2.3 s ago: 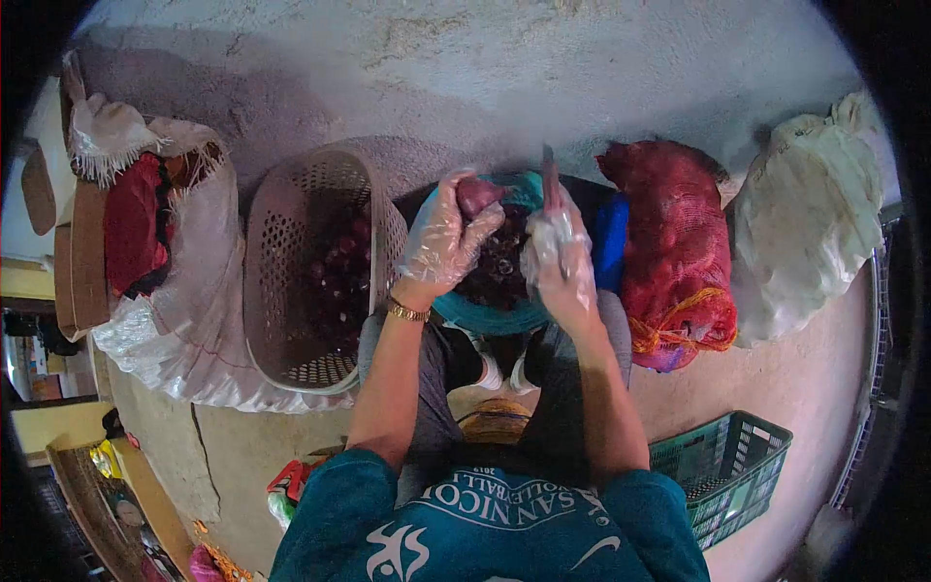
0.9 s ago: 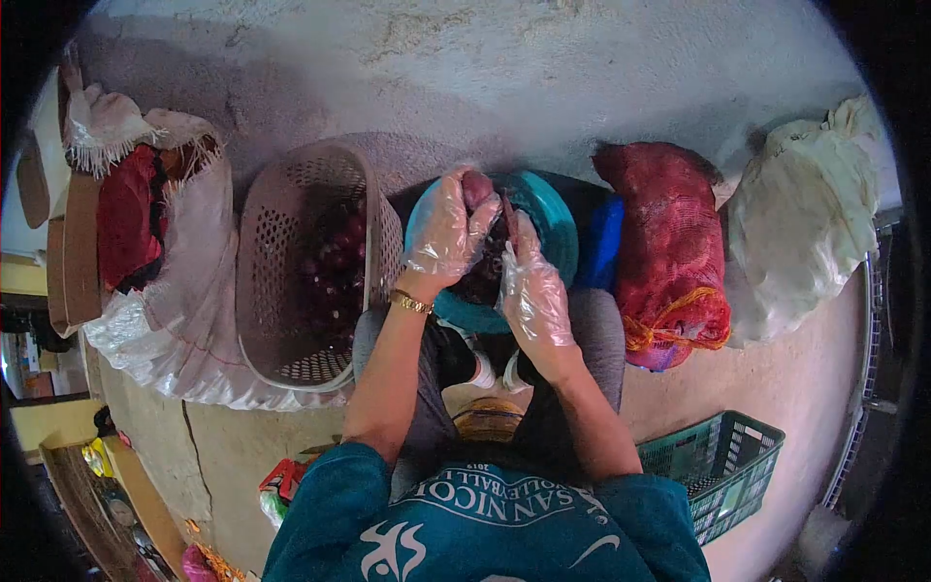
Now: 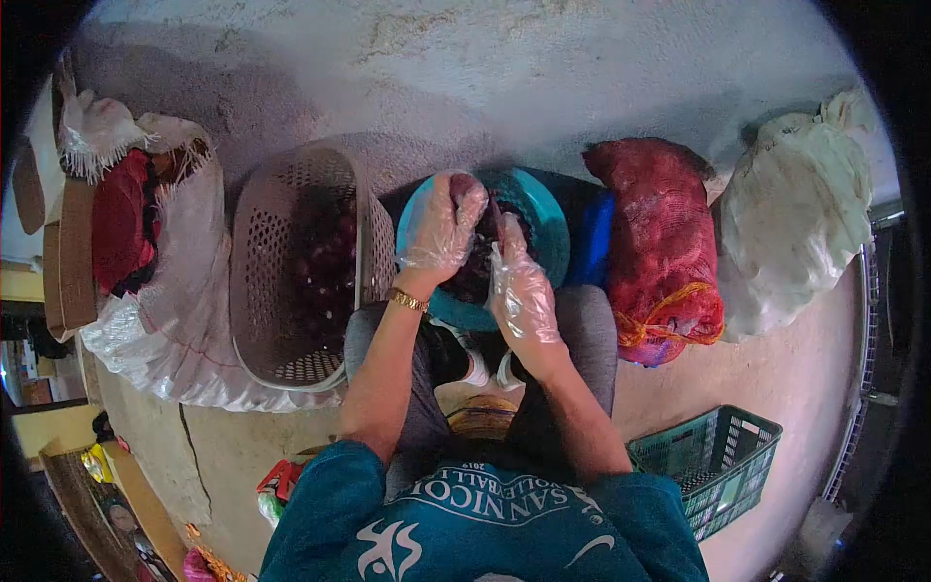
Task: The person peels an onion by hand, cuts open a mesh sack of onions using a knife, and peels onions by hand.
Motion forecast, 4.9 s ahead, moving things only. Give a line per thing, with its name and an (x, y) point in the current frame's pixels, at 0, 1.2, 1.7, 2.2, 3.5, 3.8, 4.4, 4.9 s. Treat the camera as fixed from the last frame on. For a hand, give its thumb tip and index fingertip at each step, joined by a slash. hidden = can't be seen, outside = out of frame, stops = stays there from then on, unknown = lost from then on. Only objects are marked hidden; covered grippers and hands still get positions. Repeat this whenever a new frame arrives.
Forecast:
red onion: (464, 191) (453, 184) (453, 199) (453, 184) (466, 212) (478, 217) (477, 215) (486, 221)
knife with red handle: (498, 223) (511, 213) (511, 186) (501, 167) (527, 149) (535, 144) (524, 149) (526, 150)
left hand: (485, 193)/(461, 179) (465, 184)/(449, 172) (443, 174)/(456, 174) (420, 165)/(453, 166) (499, 207)/(497, 204) (510, 218)/(508, 219) (511, 219)/(509, 219) (521, 226)/(520, 229)
right hand: (497, 257)/(513, 211) (513, 241)/(521, 203) (513, 192)/(509, 168) (505, 173)/(514, 163) (504, 158)/(522, 147) (506, 155)/(520, 149) (490, 156)/(496, 154) (494, 151)/(499, 149)

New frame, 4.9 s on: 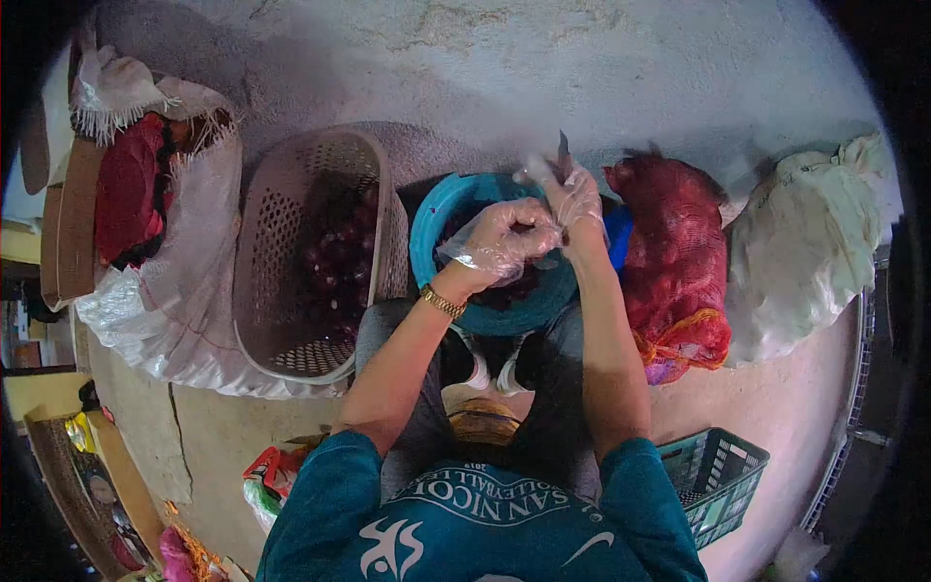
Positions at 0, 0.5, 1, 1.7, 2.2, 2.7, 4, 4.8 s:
red onion: (521, 228) (484, 186) (476, 180) (496, 188) (493, 190) (494, 193) (486, 189) (472, 195)
knife with red handle: (564, 162) (532, 189) (530, 192) (532, 189) (529, 188) (525, 193) (524, 195) (510, 199)
left hand: (556, 238)/(553, 240) (459, 160)/(482, 161) (451, 157)/(478, 162) (470, 156)/(505, 170) (468, 160)/(502, 172) (471, 169)/(498, 179) (466, 166)/(488, 162) (453, 159)/(483, 167)
right hand: (533, 159)/(536, 156) (518, 201)/(538, 189) (533, 198)/(530, 193) (500, 222)/(535, 178) (500, 225)/(543, 184) (497, 221)/(536, 189) (498, 206)/(535, 199) (481, 217)/(519, 200)

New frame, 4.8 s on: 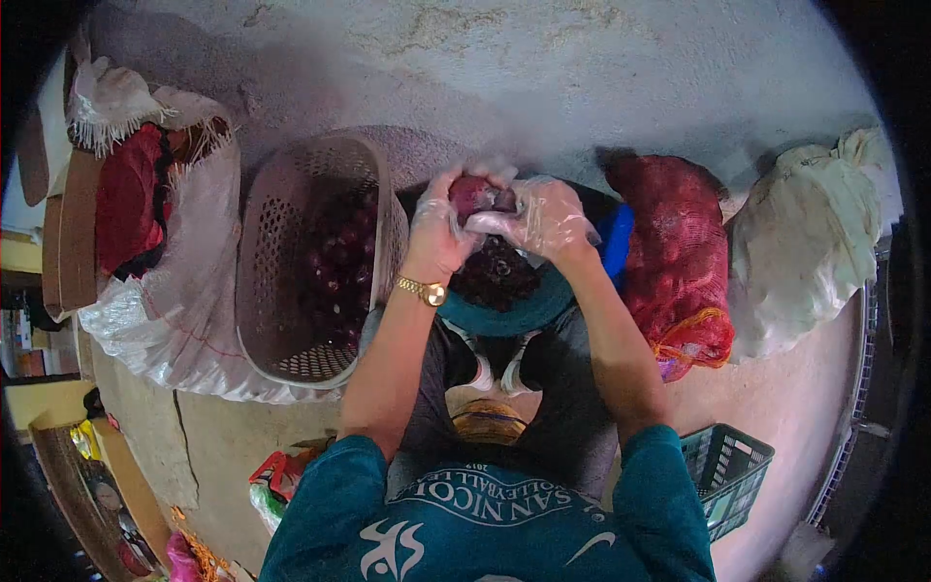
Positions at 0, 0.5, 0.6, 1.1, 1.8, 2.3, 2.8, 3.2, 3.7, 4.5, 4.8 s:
red onion: (471, 198) (462, 188) (471, 197) (457, 198) (452, 192) (461, 188) (448, 176) (460, 181) (436, 170) (469, 164) (479, 176)
knife with red handle: (509, 201) (501, 201) (512, 197) (494, 203) (489, 200) (497, 195) (479, 198) (494, 196) (513, 195) (531, 173) (525, 179)
left hand: (451, 162)/(481, 170) (426, 169)/(459, 168) (445, 163)/(480, 165) (421, 168)/(449, 180) (411, 167)/(454, 172) (436, 160)/(462, 168) (412, 156)/(451, 155) (417, 160)/(459, 159) (411, 150)/(435, 149) (438, 144)/(474, 146) (445, 145)/(490, 161)
right hand: (480, 220)/(518, 202) (473, 199)/(497, 203) (483, 204)/(511, 208) (475, 215)/(499, 211) (467, 212)/(493, 209) (476, 202)/(505, 204) (473, 186)/(474, 217) (469, 199)/(501, 203) (509, 165)/(495, 208) (495, 204)/(536, 175) (493, 211)/(532, 170)

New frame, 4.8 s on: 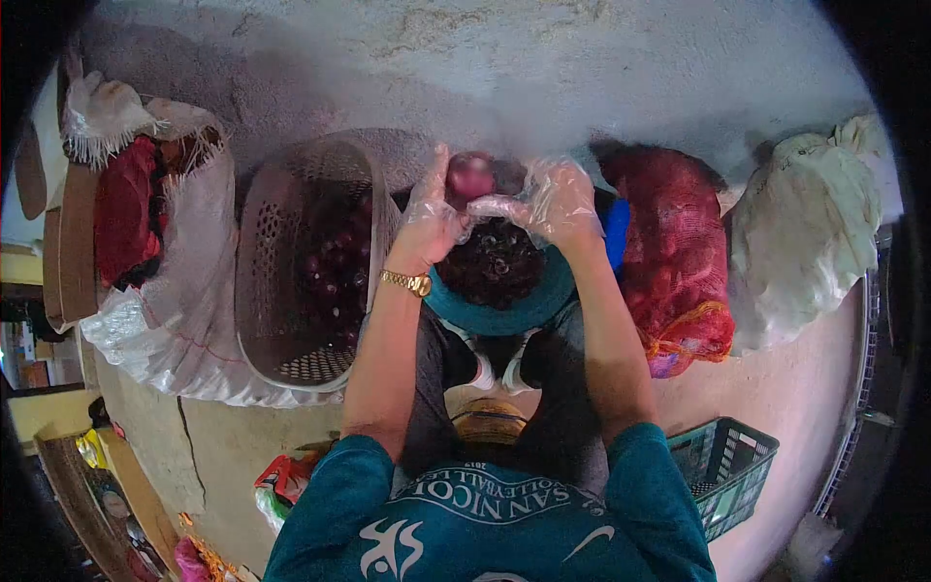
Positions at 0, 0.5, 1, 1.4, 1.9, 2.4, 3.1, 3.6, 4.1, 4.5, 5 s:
red onion: (470, 176) (467, 178) (465, 181) (456, 175) (476, 199) (473, 197) (449, 172) (470, 191) (480, 197) (479, 195) (451, 178)
knife with red handle: (516, 178) (509, 180) (506, 188) (509, 195) (509, 197) (507, 202) (520, 204) (511, 194) (512, 196) (510, 200) (508, 216)
left hand: (434, 147)/(481, 160) (436, 147)/(486, 163) (436, 145)/(480, 166) (422, 140)/(468, 156) (458, 153)/(492, 183) (461, 154)/(487, 187) (424, 141)/(449, 153) (454, 148)/(479, 176) (474, 157)/(492, 183) (476, 160)/(494, 186) (436, 142)/(458, 167)
right hand: (485, 211)/(524, 168) (480, 196)/(509, 171) (480, 204)/(512, 196) (492, 222)/(516, 198) (486, 227)/(511, 181) (486, 230)/(511, 201) (493, 216)/(531, 209) (489, 232)/(518, 188) (484, 234)/(510, 194) (487, 221)/(515, 198) (487, 249)/(525, 232)

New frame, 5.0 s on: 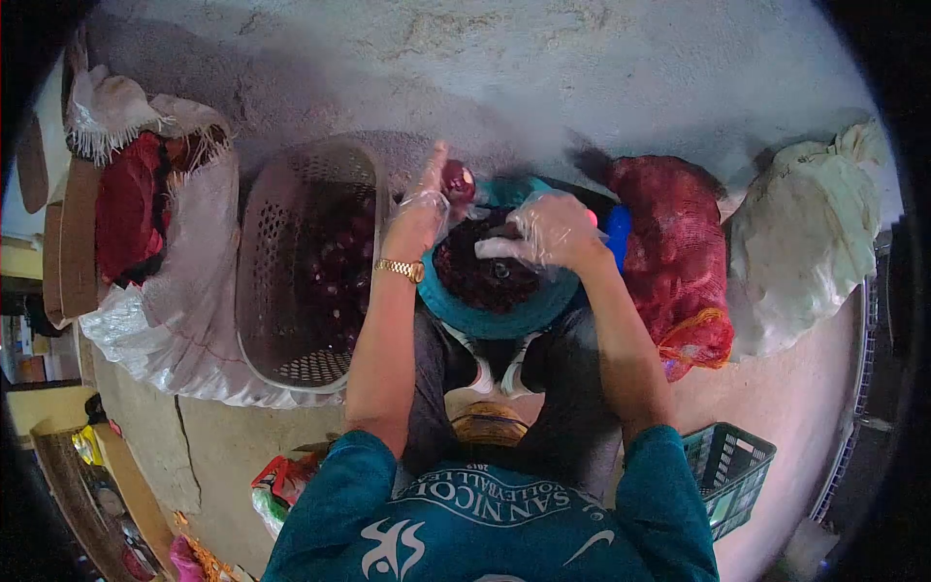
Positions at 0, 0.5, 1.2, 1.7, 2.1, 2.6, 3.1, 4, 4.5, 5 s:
red onion: (455, 182) (469, 189) (479, 189) (452, 173) (485, 196) (489, 197) (481, 193) (487, 186) (485, 184) (464, 178)
knife with red handle: (512, 221) (523, 194) (512, 199) (516, 210) (520, 194) (518, 198) (513, 211) (521, 189) (522, 194) (514, 216)
left hand: (442, 146)/(462, 171) (455, 156)/(476, 171) (472, 162)/(490, 172) (428, 144)/(456, 153) (480, 163)/(498, 184) (486, 165)/(503, 187) (471, 150)/(492, 174) (466, 152)/(493, 169) (469, 152)/(495, 174) (461, 157)/(463, 161)
right hand: (491, 253)/(528, 237) (498, 225)/(534, 195) (486, 217)/(514, 203) (494, 233)/(531, 211) (496, 222)/(526, 188) (494, 222)/(516, 195) (492, 232)/(520, 213) (502, 215)/(524, 179) (498, 211)/(522, 193) (500, 240)/(528, 217)

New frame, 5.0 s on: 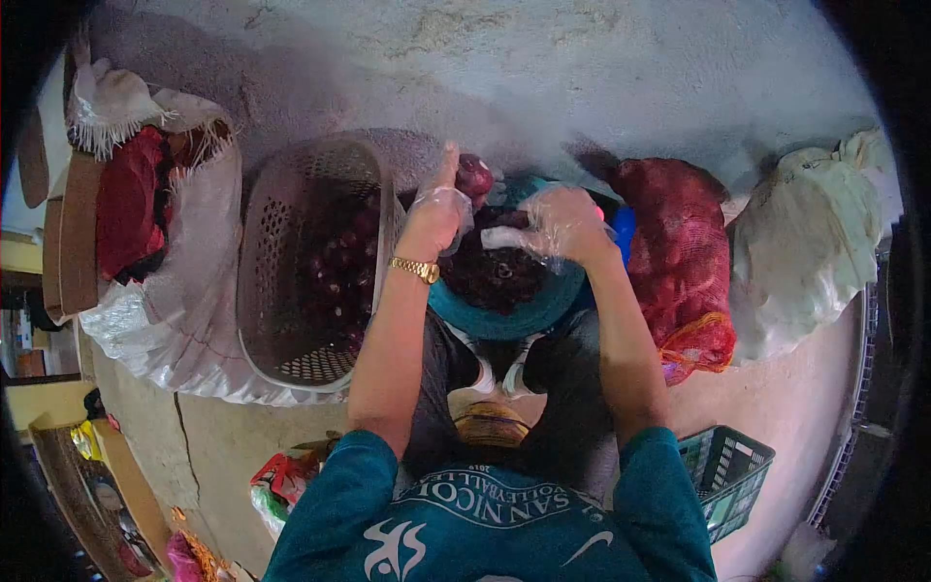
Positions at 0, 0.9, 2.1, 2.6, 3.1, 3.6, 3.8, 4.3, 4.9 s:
red onion: (471, 178) (494, 189) (496, 196) (497, 203) (496, 199) (497, 195) (482, 187) (493, 185) (492, 184)
knife with red handle: (521, 217) (527, 192) (529, 194) (532, 202) (528, 202) (523, 206) (515, 219) (530, 191) (527, 191)
left hand: (468, 157)/(470, 161) (477, 155)/(500, 180) (481, 153)/(508, 176) (490, 161)/(508, 184) (492, 161)/(510, 190) (491, 159)/(512, 188) (468, 144)/(495, 173) stops
right hand: (506, 241)/(534, 218) (501, 220)/(525, 184) (508, 223)/(534, 183) (505, 228)/(530, 187) (508, 221)/(530, 189) (502, 224)/(519, 202) (506, 241)/(521, 213) (501, 216)/(528, 173) (495, 214)/(523, 179)

